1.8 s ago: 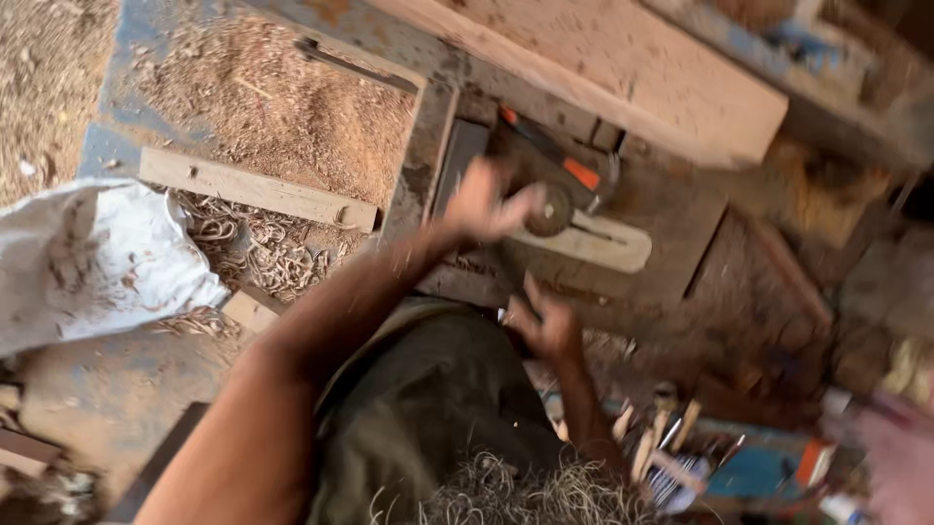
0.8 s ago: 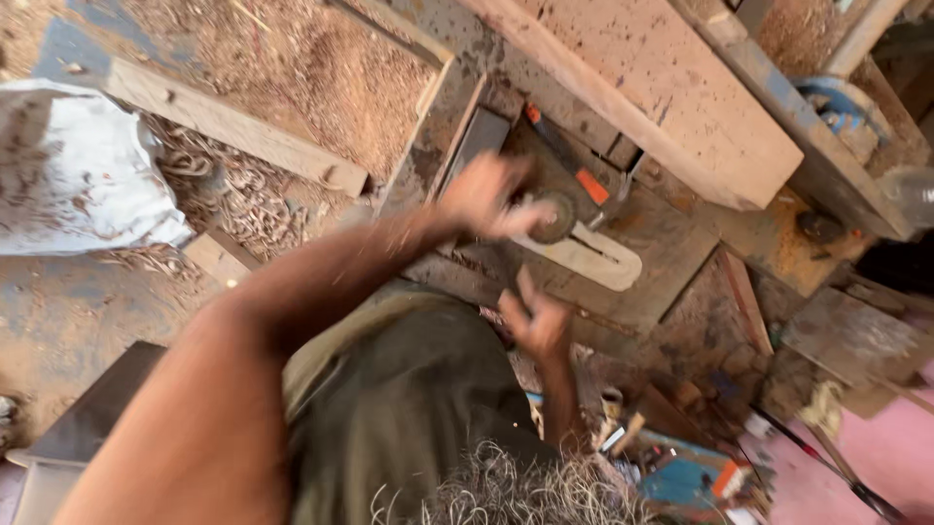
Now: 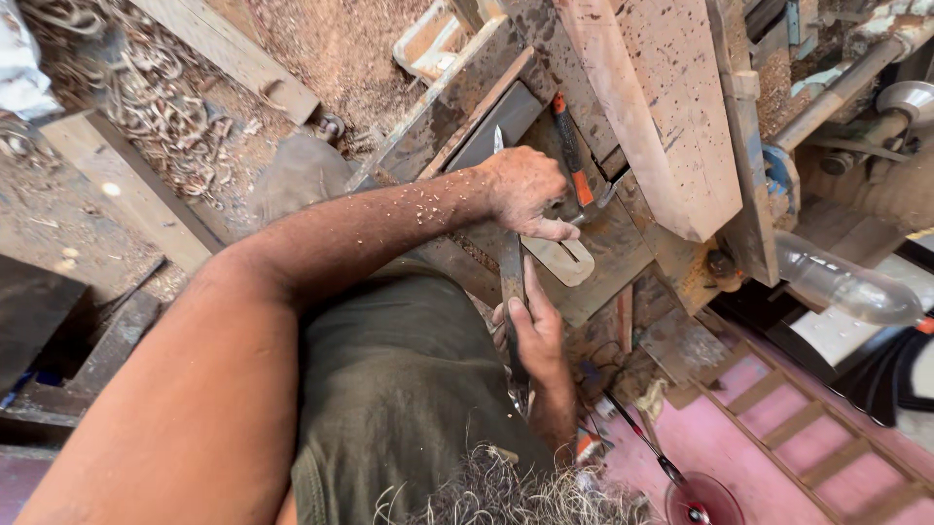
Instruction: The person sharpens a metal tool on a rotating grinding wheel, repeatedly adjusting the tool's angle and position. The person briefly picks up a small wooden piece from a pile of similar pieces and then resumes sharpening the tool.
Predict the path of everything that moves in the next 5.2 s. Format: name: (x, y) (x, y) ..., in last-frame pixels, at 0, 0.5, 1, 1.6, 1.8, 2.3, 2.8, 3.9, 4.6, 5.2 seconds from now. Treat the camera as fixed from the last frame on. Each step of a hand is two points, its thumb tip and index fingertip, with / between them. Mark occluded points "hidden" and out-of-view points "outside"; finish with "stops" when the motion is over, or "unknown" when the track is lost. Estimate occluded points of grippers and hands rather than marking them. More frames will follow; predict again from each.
wide flat pointed steel chisel: (511, 267) (491, 283) (490, 281) (503, 266) (486, 270) (495, 266) (497, 278) (529, 226) (540, 226) (529, 219)
left hand: (566, 239)/(538, 206) (545, 254)/(521, 231) (551, 244)/(518, 227) (497, 249)/(508, 212) (534, 272)/(525, 233) (570, 247)/(526, 216) (556, 242)/(511, 225) (597, 196)/(539, 172) (617, 177)/(571, 156) (587, 187)/(550, 170)
right hand: (514, 298)/(527, 255) (501, 316)/(520, 284) (497, 312)/(517, 273) (484, 309)/(510, 268) (473, 308)/(488, 263) (495, 306)/(503, 271) (504, 314)/(511, 312) (529, 279)/(529, 262) (530, 257)/(535, 232) (517, 253)/(540, 225)

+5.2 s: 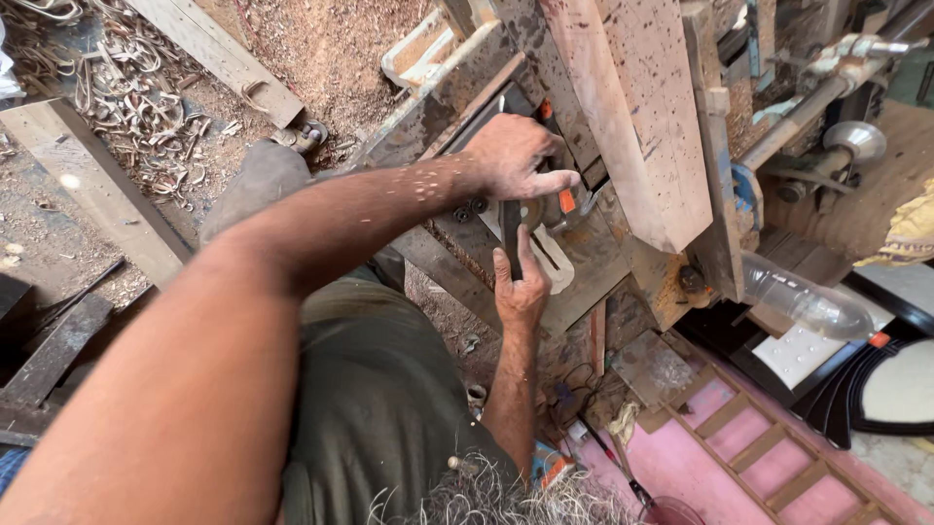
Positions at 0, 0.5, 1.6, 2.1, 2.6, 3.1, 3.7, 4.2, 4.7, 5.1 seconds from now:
wide flat pointed steel chisel: (509, 222) (521, 203) (539, 185) (500, 264) (476, 291) (476, 279) (475, 281) (475, 281) (515, 236) (516, 243)
left hand: (567, 188)/(531, 174) (596, 150)/(546, 146) (630, 135)/(597, 132) (571, 227)/(521, 202) (539, 252)/(494, 230) (543, 237)/(502, 221) (544, 231)/(501, 217) (552, 232)/(520, 216) (577, 211)/(538, 178) (591, 204)/(530, 186)
right hand: (496, 256)/(519, 229) (507, 244)/(529, 221) (522, 232)/(546, 208) (505, 289)/(514, 249) (477, 315)/(500, 275) (481, 305)/(497, 272) (482, 299)/(505, 261) (481, 303)/(503, 268) (502, 260)/(514, 225) (514, 269)/(510, 242)

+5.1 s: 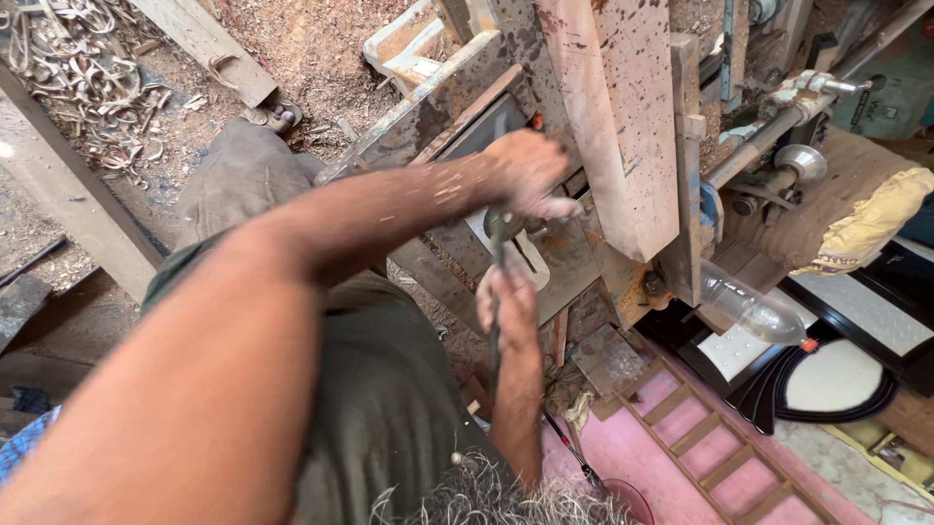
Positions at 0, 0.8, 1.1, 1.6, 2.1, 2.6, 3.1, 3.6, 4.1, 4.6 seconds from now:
wide flat pointed steel chisel: (496, 248) (469, 272) (486, 260) (501, 242) (474, 253) (487, 222) (516, 190) (491, 356) (523, 447) (462, 394)
left hand: (571, 216)/(513, 193) (540, 243)/(485, 216) (565, 219)/(507, 206) (582, 195)/(549, 168) (539, 212)/(504, 193) (577, 170)/(543, 148) (613, 120)/(589, 126) (453, 304)/(459, 304) (453, 414)/(465, 415) (431, 332)/(420, 324)
right hand: (493, 272)/(490, 245) (478, 302)/(477, 280) (493, 292)/(487, 266) (494, 262)/(501, 235) (460, 277)/(485, 252) (475, 253)/(496, 234) (497, 237)/(526, 220) (557, 391)/(555, 363) (538, 478)/(548, 450) (482, 432)/(481, 417)

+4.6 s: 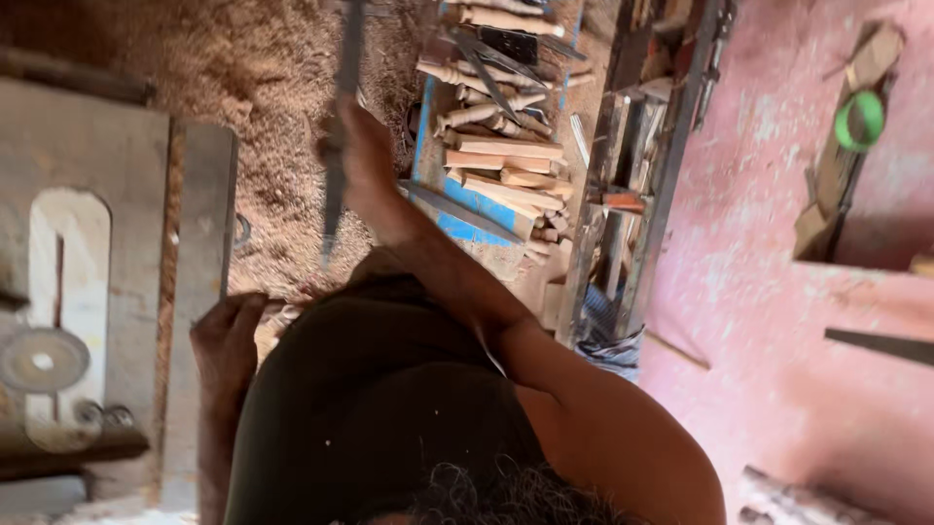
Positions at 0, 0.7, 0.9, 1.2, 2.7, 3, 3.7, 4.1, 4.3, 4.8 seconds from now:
wide flat pointed steel chisel: (344, 109) (509, 125) (548, 31) outside outside hidden hidden hidden hidden hidden
narrow flat pointed steel chisel: (461, 211) (461, 211) (461, 211) (461, 211) (461, 211) (461, 211) (461, 211) (460, 211) (455, 213) (431, 211)
left hand: (254, 301)/(264, 299) (243, 138)/(214, 125) (242, 127)/(213, 123) (237, 141)/(217, 150) (223, 148)/(223, 135) (228, 147)/(235, 131) (242, 124)/(251, 102) (258, 110)/(268, 92) (253, 108)/(260, 93) (327, 150)/(291, 134)
right hand: (346, 98)/(329, 107) (519, 105)/(504, 102) (555, 15)/(539, 12) outside (515, 179)/(511, 175) (524, 187)/(516, 188) (476, 217)/(484, 203) (471, 207)/(469, 192) (466, 219)/(465, 206) (449, 219)/(449, 242)

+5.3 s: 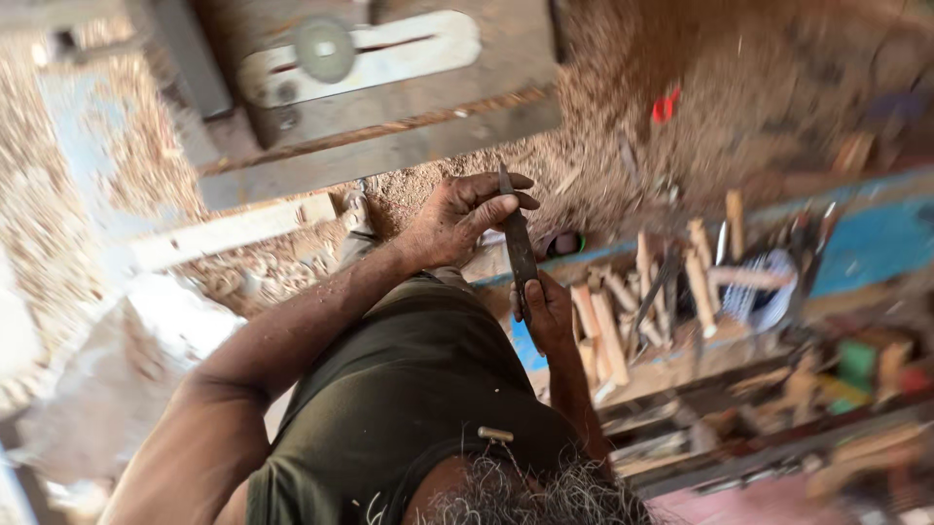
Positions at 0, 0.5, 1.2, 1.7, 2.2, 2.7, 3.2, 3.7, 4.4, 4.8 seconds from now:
narrow flat pointed steel chisel: (518, 245) (392, 180) (348, 130) (349, 146) (345, 136) (307, 90) (301, 93) (315, 97) (315, 98) (319, 144)
left hand: (509, 203)/(527, 190) (321, 115)/(340, 137) (300, 53)/(308, 65) (298, 74)/(311, 89) (314, 65)/(325, 97) outside/(282, 24) outside/(284, 36) (280, 7)/(295, 53) outside/(283, 23) (276, 30)/(303, 56)
right hand: (532, 282)/(515, 289) (433, 239)/(441, 190) (400, 167)/(395, 120) (414, 182)/(401, 141) (388, 167)/(382, 128) (342, 122)/(335, 81) (337, 120)/(326, 81) (357, 120)/(341, 85) (348, 123)/(331, 79) (345, 157)/(330, 119)

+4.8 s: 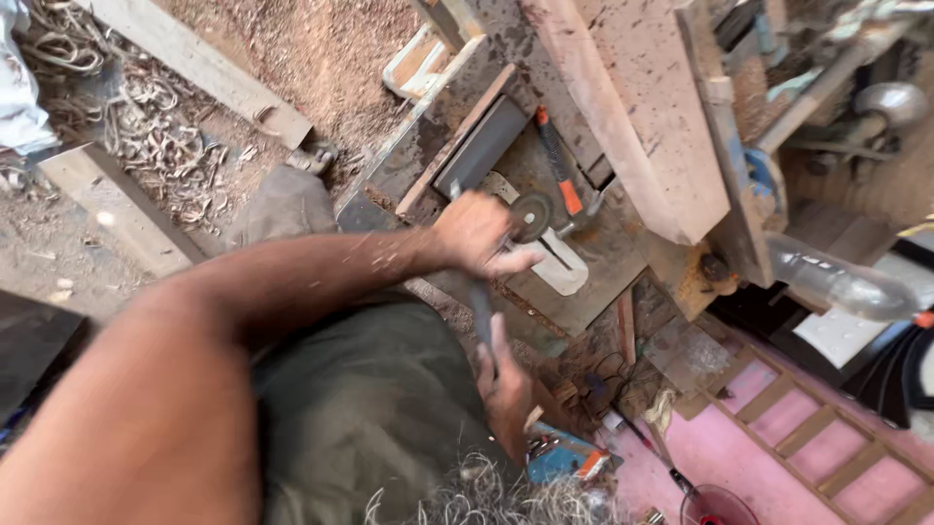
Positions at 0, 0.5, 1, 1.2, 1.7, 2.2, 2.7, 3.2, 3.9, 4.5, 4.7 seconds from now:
narrow flat pointed steel chisel: (479, 299) (483, 295) (490, 286) (524, 265) (542, 240) (543, 243) (542, 244) (527, 259) (498, 298) (521, 262) (539, 240)
left hand: (546, 241)/(519, 226) (545, 242)/(527, 219) (548, 242)/(520, 220) (574, 219)/(538, 195) (601, 184)/(559, 169) (603, 184)/(561, 180) (610, 188)/(554, 180) (598, 215)/(563, 183) (555, 246)/(512, 237) (580, 204)/(528, 187) (604, 185)/(555, 172)
right hand: (489, 333)/(504, 300) (496, 332)/(512, 296) (503, 329)/(520, 298) (527, 312)/(542, 278) (543, 293)/(558, 259) (550, 304)/(565, 266) (534, 295)/(555, 261) (525, 294)/(529, 260) (512, 332)/(520, 307) (521, 299)/(524, 291) (535, 281)/(540, 276)

